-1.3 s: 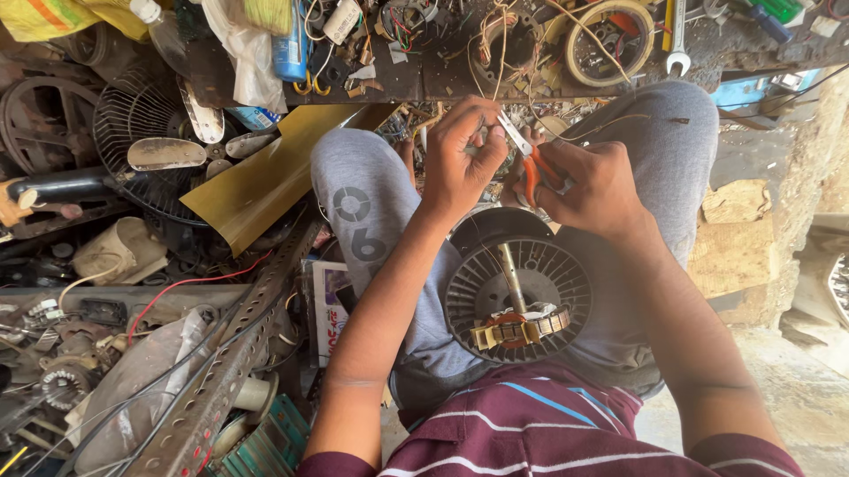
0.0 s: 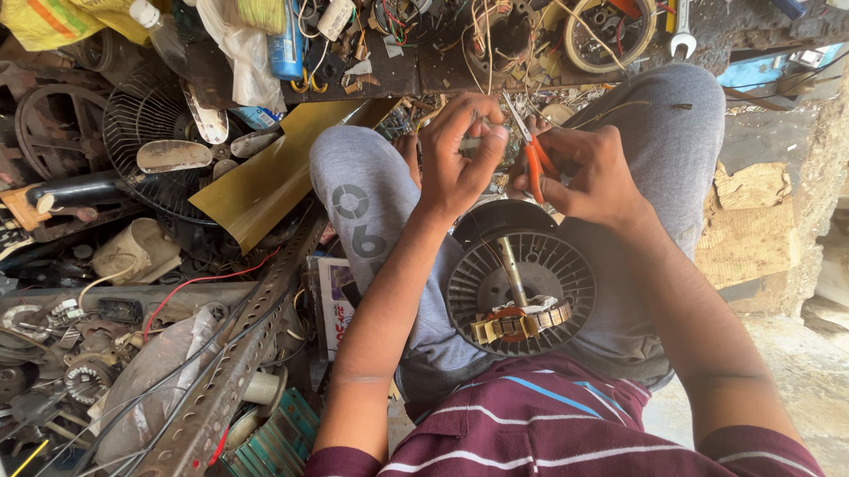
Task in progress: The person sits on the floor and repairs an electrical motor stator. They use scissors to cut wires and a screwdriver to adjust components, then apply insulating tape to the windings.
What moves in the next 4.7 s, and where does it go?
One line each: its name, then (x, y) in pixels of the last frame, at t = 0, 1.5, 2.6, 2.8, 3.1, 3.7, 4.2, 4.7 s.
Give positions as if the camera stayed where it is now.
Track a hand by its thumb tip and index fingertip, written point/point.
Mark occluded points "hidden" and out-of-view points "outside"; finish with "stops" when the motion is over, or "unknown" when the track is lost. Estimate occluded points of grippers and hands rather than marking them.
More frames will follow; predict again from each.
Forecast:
orange-handled scissors: (533, 148) (527, 151) (532, 155) (530, 159) (529, 163) (524, 158) (515, 155) (519, 152)
thin beige lead wire: (490, 69) (496, 69) (502, 76) (502, 76) (504, 78) (496, 79) (493, 72) (490, 73)
left hand: (501, 128)/(499, 123) (500, 120)/(499, 110) (492, 127)/(494, 119) (493, 126)/(495, 121) (493, 128)/(494, 124) (484, 126)/(484, 125) (475, 119)/(477, 116) (475, 121)/(474, 122)
right hand: (525, 179)/(531, 164) (524, 185)/(535, 161) (526, 185)/(536, 170) (524, 192)/(543, 176) (526, 202)/(548, 183) (525, 189)/(521, 162) (516, 195)/(517, 161) (527, 183)/(515, 150)

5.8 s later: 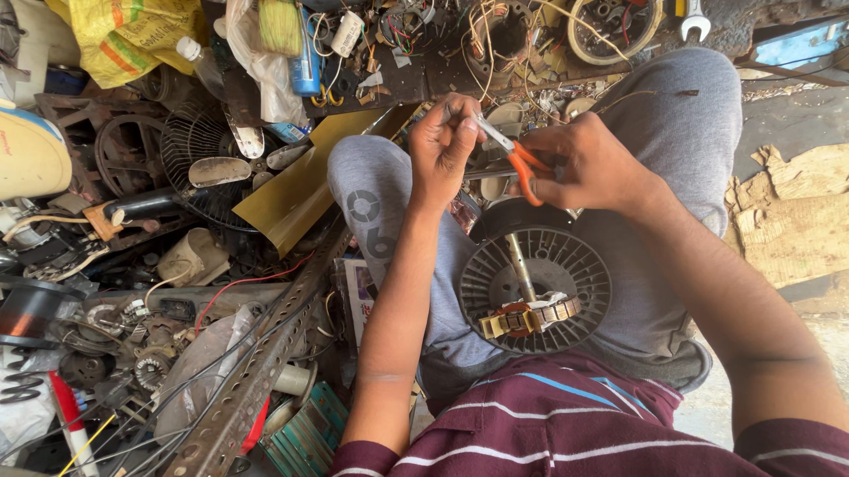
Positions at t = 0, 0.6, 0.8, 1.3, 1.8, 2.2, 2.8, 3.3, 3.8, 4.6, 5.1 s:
orange-handled scissors: (519, 155) (550, 139) (738, 46) (736, 38) (733, 28) (733, 28) (733, 28) (733, 28) (733, 28) (733, 28) hidden
thin beige lead wire: (490, 76) (479, 71) (467, 73) (460, 115) (456, 113) (474, 105) (473, 114) (473, 119) (468, 120) (450, 116) (443, 108)
left hand: (475, 122)/(478, 124) (467, 114)/(470, 114) (465, 125)/(463, 122) (418, 153)/(431, 147) (435, 186)/(433, 184) (439, 171)/(429, 169) (463, 184)/(441, 169) (458, 181)/(433, 158) (464, 171)/(460, 156) (470, 158)/(471, 152) (451, 162)/(452, 161)
right hand: (532, 187)/(526, 159) (541, 165)/(548, 144) (723, 48)/(771, 11) (708, 27)/(739, 13) (453, 197)/(436, 152) (478, 175)/(480, 169) (473, 187)/(470, 180) (472, 183)/(472, 177) (481, 165)/(476, 161) (729, 30)/outside unknown

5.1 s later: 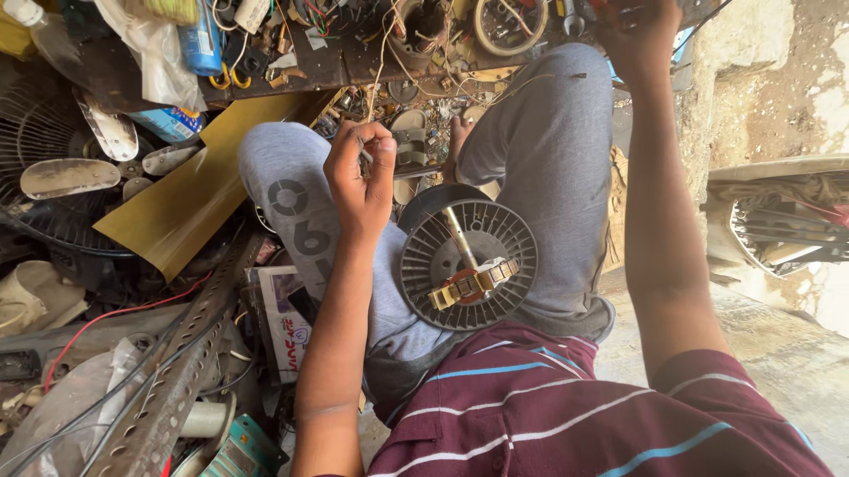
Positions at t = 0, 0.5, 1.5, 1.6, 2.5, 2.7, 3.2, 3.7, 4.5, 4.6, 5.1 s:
orange-handled scissors: hidden hidden outside (688, 22) (614, 138) (612, 154) (621, 165) (429, 141) (478, 149) stops
thin beige lead wire: (375, 82) (371, 79) (370, 74) (368, 75) (367, 83) (362, 85) (376, 88) (388, 140) (450, 162) (459, 162) (468, 160)
left hand: (387, 140)/(388, 138) (379, 136)/(376, 131) (357, 150)/(369, 132) (350, 155)/(369, 135) (352, 149)/(370, 135) (354, 144)/(361, 135) (371, 143)/(368, 143) (377, 186)/(373, 184) (452, 171)/(448, 170) (458, 171)/(452, 170) (465, 175)/(459, 171)

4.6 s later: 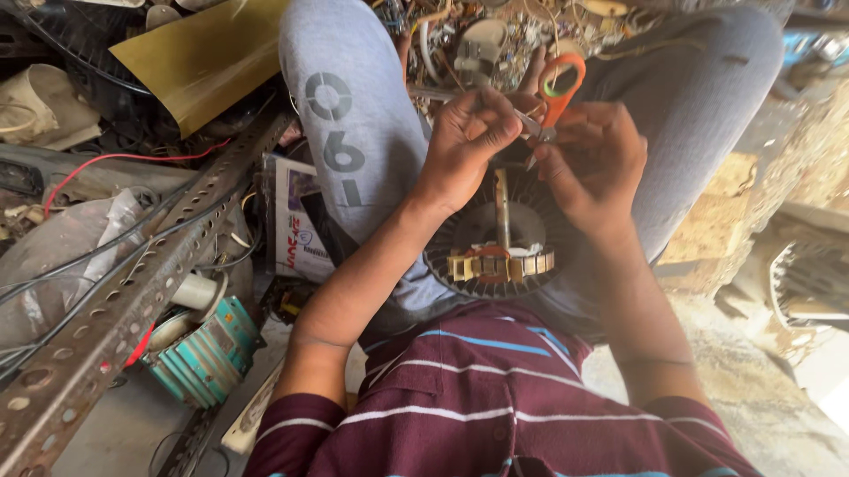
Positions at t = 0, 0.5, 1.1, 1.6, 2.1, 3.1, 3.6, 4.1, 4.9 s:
thin beige lead wire: (520, 115) (532, 117) (534, 115) (528, 119) (535, 120) stops
left hand: (515, 124)/(509, 121) (521, 133)/(516, 125) (523, 126)/(523, 116) (516, 133)/(512, 122) (521, 134)/(520, 127) (523, 134)/(521, 123) (522, 128)/(522, 116) (525, 117)/(533, 106) (521, 128)/(526, 114)
right hand: (542, 143)/(567, 115) (537, 143)/(567, 107) (546, 134)/(586, 92) (536, 136)/(569, 95) (542, 139)/(584, 96) (538, 138)/(569, 114) (545, 142)/(570, 114) (550, 132)/(575, 113) (546, 152)/(561, 114)

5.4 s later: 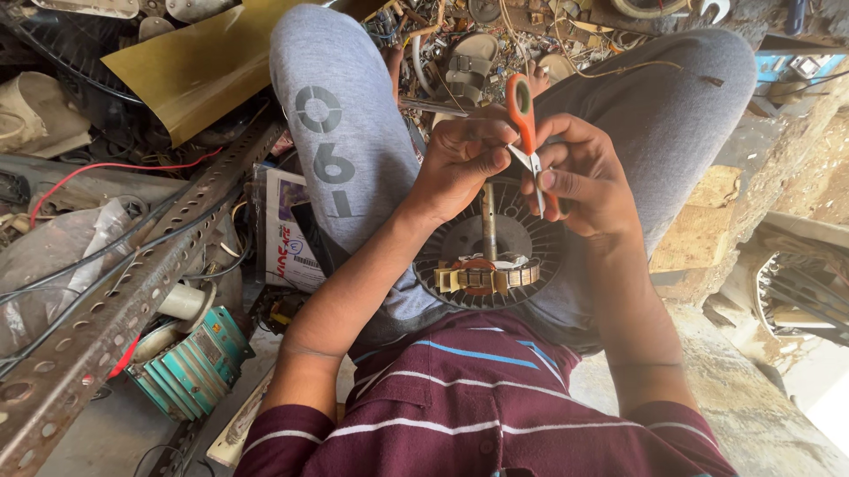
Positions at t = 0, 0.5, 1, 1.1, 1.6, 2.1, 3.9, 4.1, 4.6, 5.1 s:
orange-handled scissors: (528, 136) (760, 99) outside outside outside stops
thin beige lead wire: (509, 139) (516, 95) (409, 35) (410, 24) (395, 29) outside stops
black plastic spool: (487, 248) (487, 248) (487, 248) (487, 248) (487, 248) (487, 248) (487, 248) (487, 248) (487, 248) (499, 273)
brass-coloured stator on shaft: (487, 277) (487, 277) (487, 277) (487, 277) (487, 277) (487, 277) (487, 277) (487, 277) (487, 277) (500, 266)
left hand: (503, 160)/(508, 140) (488, 157)/(491, 143) (347, 101)/(353, 91) (340, 91)/(341, 84) (293, 49)/(304, 46) (467, 27)/outside outside (256, 138)/(295, 42) (386, 180)/(415, 161) (524, 216)/(507, 158)
right hand: (541, 178)/(536, 143) (738, 127)/(770, 79) outside outside (706, 131)/(746, 105) (718, 237)/(771, 232) (798, 220)/(811, 188) (586, 285)/(635, 263) (548, 109)/(578, 23) (533, 209)/(530, 179)

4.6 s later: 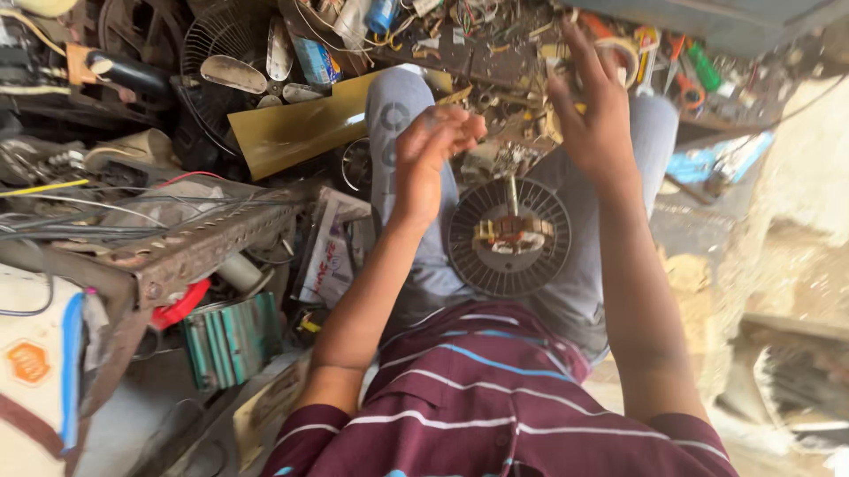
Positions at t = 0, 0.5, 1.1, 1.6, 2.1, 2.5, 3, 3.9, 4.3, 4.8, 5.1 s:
orange-handled scissors: (682, 77) (682, 77) (682, 77) (682, 77) (682, 77) (682, 77) (682, 77) (682, 77) (682, 77) (635, 184) (625, 249)
black plastic spool: (508, 236) (521, 256) (537, 250) (521, 247) (527, 239) (518, 234) stops
brass-coloured stator on shaft: (512, 233) (531, 250) (546, 246) (523, 247) (530, 239) (528, 231) stops
roll of masking tape: (612, 62) (612, 62) (612, 62) (612, 62) (612, 62) (612, 62) (619, 53) (592, 50) stops
narrow brown insulation strip: hidden hidden hidden hidden hidden hidden hidden outside (483, 123) (483, 159) (506, 155)
left hand: (449, 136)/(468, 130) (539, 205)/(524, 168) (548, 190)/(536, 179) (500, 183)/(505, 171) (390, 171)/(409, 157) (496, 111)/(494, 97) (566, 30)/outside (527, 6)/outside (432, 130)/(435, 126) (435, 178)/(430, 168) (450, 191)/(439, 180)
right hand: (558, 91)/(573, 42) (545, 209)/(541, 189) (593, 210)/(587, 198) (611, 223)/(571, 211) (605, 248)/(567, 232) (602, 127)/(624, 92) (605, 86)/(617, 69) (705, 61)/(728, 40) (704, 74)/(696, 65) (647, 226)/(652, 191) (618, 262)/(625, 219)

